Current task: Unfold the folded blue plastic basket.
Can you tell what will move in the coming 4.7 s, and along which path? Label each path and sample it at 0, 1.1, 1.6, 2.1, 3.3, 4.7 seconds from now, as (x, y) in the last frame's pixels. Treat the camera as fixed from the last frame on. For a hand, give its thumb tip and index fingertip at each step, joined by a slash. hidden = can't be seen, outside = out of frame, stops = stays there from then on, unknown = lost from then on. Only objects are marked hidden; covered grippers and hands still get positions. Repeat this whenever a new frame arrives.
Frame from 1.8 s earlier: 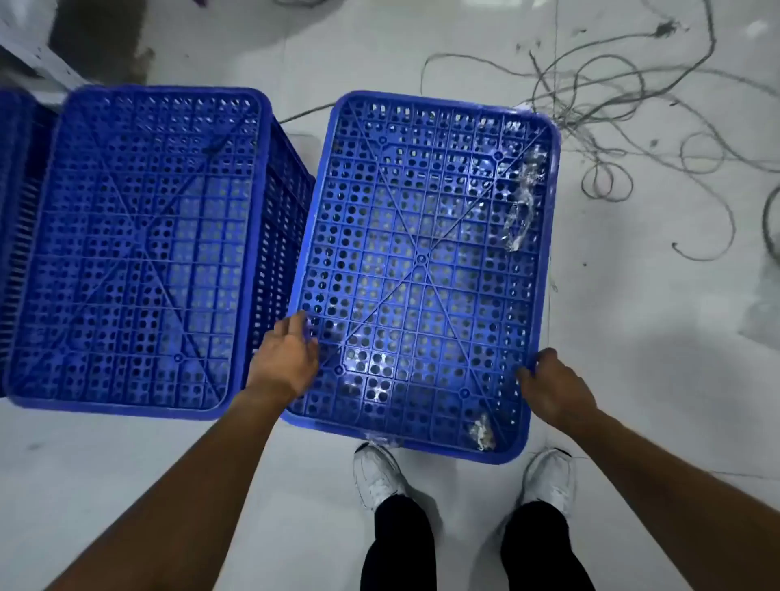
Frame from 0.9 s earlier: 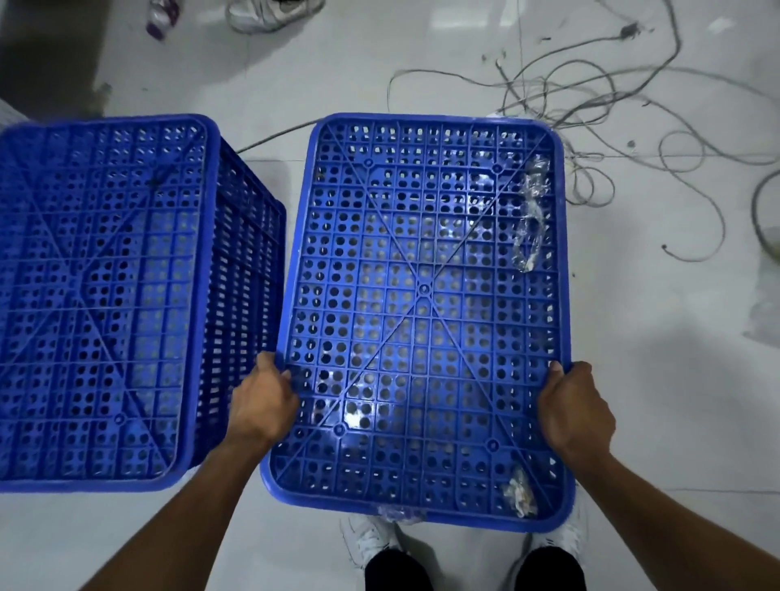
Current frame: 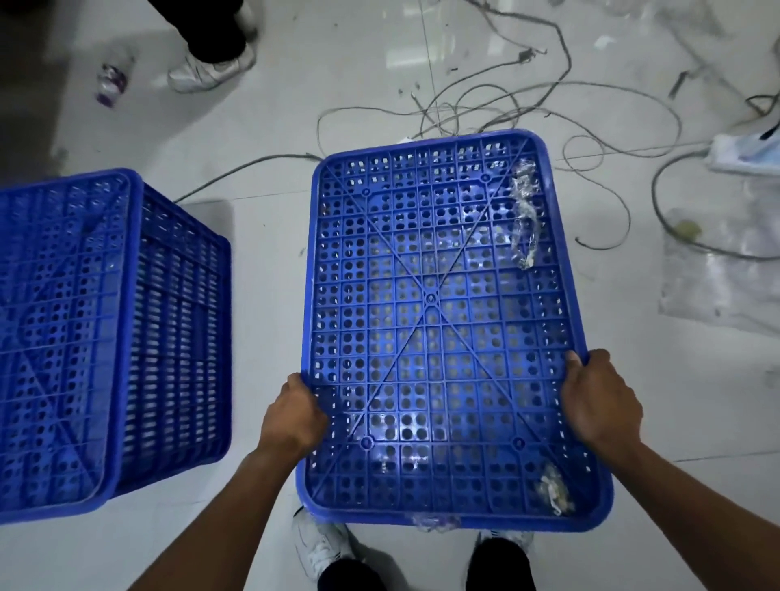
blue plastic basket: (439, 323) (352, 315) (296, 326) (293, 334) (472, 318) (298, 350)
left hand: (311, 405)/(307, 389) (363, 311)/(329, 311) (177, 321)/(168, 322) (172, 351)/(166, 352) (356, 340)/(345, 328) (186, 370)/(174, 371)
right hand: (575, 352)/(583, 373) (321, 395)/(357, 368) (399, 339)/(440, 327) (398, 317)/(397, 366) (601, 305)/(594, 364) (388, 351)/(406, 345)

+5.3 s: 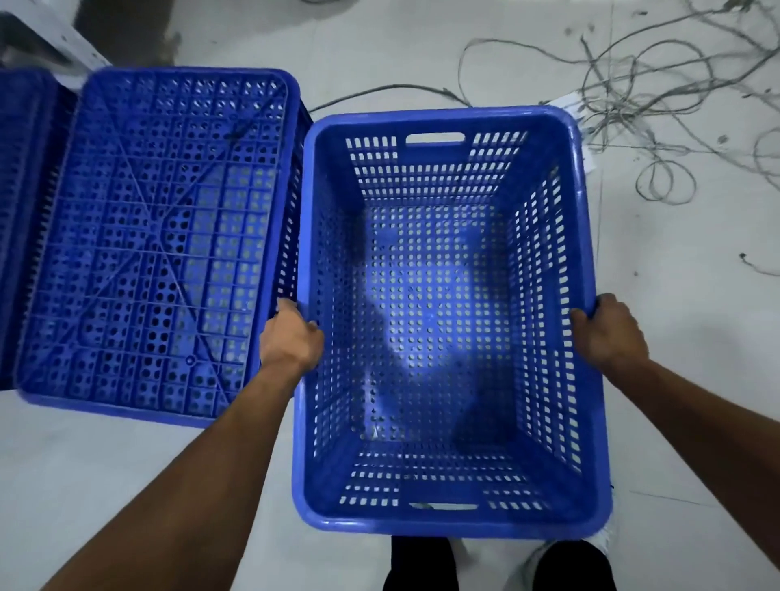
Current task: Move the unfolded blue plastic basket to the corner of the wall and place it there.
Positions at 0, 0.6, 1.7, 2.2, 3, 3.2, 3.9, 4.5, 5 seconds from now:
blue plastic basket: (446, 322) (442, 322) hidden hidden hidden hidden outside outside outside

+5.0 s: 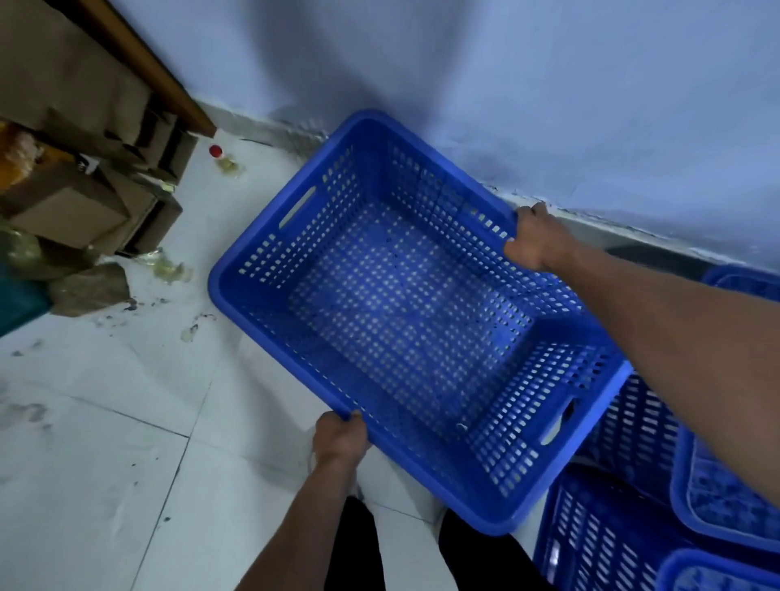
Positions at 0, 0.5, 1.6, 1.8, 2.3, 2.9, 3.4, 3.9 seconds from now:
blue plastic basket: (412, 317) (421, 313) (404, 272) (398, 256) (396, 245) stops
left hand: (360, 413)/(361, 422) (358, 394)/(347, 374) (361, 380)/(335, 362) (350, 363)/(334, 344) (331, 337)/(317, 321) (374, 357)/(341, 359) unknown
right hand: (508, 245)/(522, 221) (423, 412)/(432, 382) (461, 409)/(445, 389) (469, 382)/(455, 364) (442, 369)/(443, 355) (556, 471)/(544, 444) outside unknown

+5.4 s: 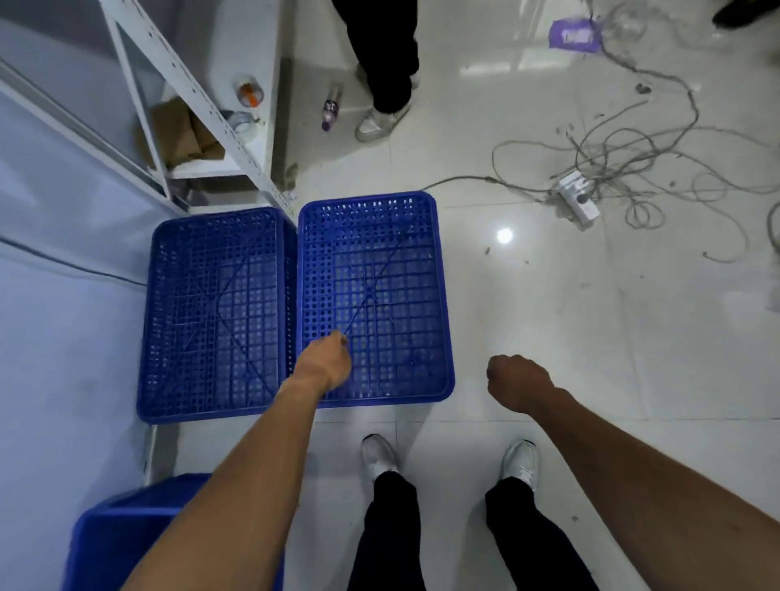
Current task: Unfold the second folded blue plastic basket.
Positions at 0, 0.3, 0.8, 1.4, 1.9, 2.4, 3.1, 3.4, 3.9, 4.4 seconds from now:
blue plastic basket: (372, 296) (372, 296) (374, 296) (375, 297) (417, 295) (476, 297) (507, 298) (492, 296) (468, 297) (425, 304)
left hand: (337, 348)/(341, 341) (326, 340)/(326, 330) (318, 335)/(301, 321) (311, 337)/(292, 322) (345, 332)/(336, 325) (408, 334)/(401, 327) (475, 335)/(447, 314) (504, 313)/(487, 325) (492, 315)/(477, 315) (366, 342)/(357, 333)
right hand: (496, 377)/(495, 374) (454, 360)/(459, 355) (440, 321)/(450, 324) (446, 317)/(451, 324) (495, 309)/(502, 322) (565, 310)/(569, 327) (600, 320)/(602, 332) (574, 315)/(582, 328) (486, 322)/(493, 323) (474, 333)/(490, 320)

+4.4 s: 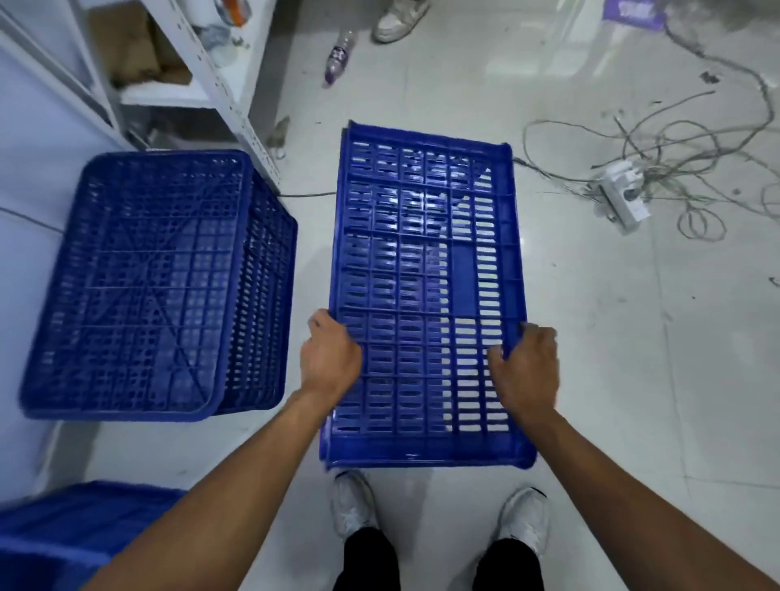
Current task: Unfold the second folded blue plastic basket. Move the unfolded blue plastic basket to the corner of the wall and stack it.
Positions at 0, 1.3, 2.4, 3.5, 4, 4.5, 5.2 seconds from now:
blue plastic basket: (427, 299) (515, 315) (509, 316) (458, 341) (473, 339) (471, 344) (469, 344)
left hand: (338, 340)/(326, 326) (411, 347)/(403, 341) (483, 319)/(480, 330) (383, 373)/(380, 381) (441, 421)/(443, 426) (466, 433)/(473, 447) (337, 354)/(314, 327)
right hand: (496, 346)/(519, 329) (598, 340)/(591, 369) (506, 364)/(514, 365) (432, 495)/(431, 457) (517, 457)/(502, 430) (552, 442)/(543, 431) (622, 348)/(632, 341)

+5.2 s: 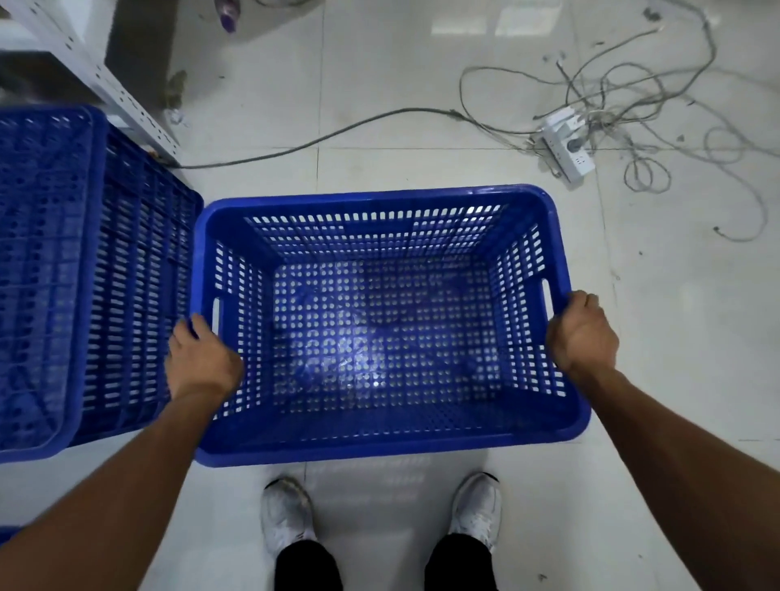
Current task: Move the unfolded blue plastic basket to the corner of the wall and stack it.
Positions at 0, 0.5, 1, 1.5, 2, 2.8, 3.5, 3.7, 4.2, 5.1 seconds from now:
blue plastic basket: (385, 327) (385, 325) (393, 342) (478, 513) hidden hidden hidden hidden hidden hidden
left hand: (225, 354)/(193, 323) (206, 325)/(186, 327) (179, 340)/(156, 336) outside unknown
right hand: (560, 317)/(572, 307) (557, 284)/(570, 294) (603, 287)/(624, 297) outside unknown

